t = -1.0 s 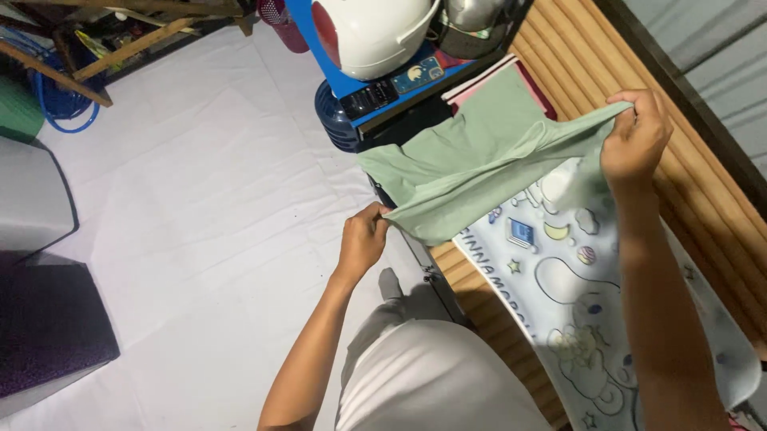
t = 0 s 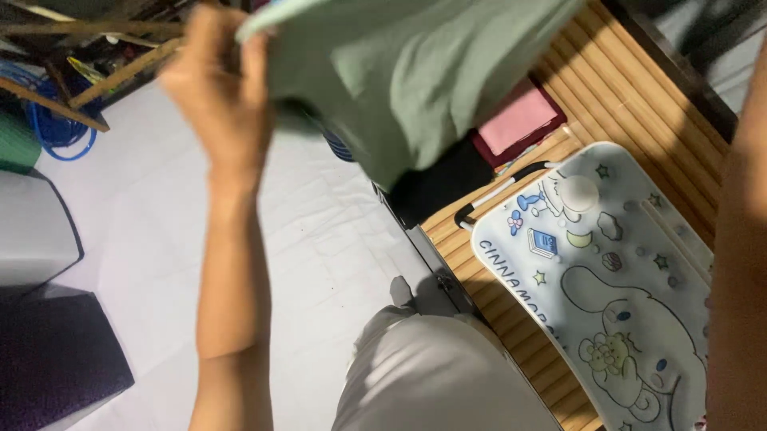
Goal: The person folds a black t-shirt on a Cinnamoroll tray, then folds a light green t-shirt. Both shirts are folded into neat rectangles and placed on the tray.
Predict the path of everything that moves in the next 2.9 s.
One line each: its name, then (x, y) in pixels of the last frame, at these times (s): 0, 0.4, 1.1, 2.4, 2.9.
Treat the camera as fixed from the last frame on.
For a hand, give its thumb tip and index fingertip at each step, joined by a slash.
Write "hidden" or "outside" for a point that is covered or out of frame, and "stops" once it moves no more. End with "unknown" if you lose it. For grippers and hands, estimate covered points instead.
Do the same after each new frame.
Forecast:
light green t-shirt: (407, 66) (509, 87) (527, 225) (623, 323) (645, 334)
left hand: (260, 22)/(259, 26) (423, 211)/(425, 188) (521, 373)/(523, 361) outside outside

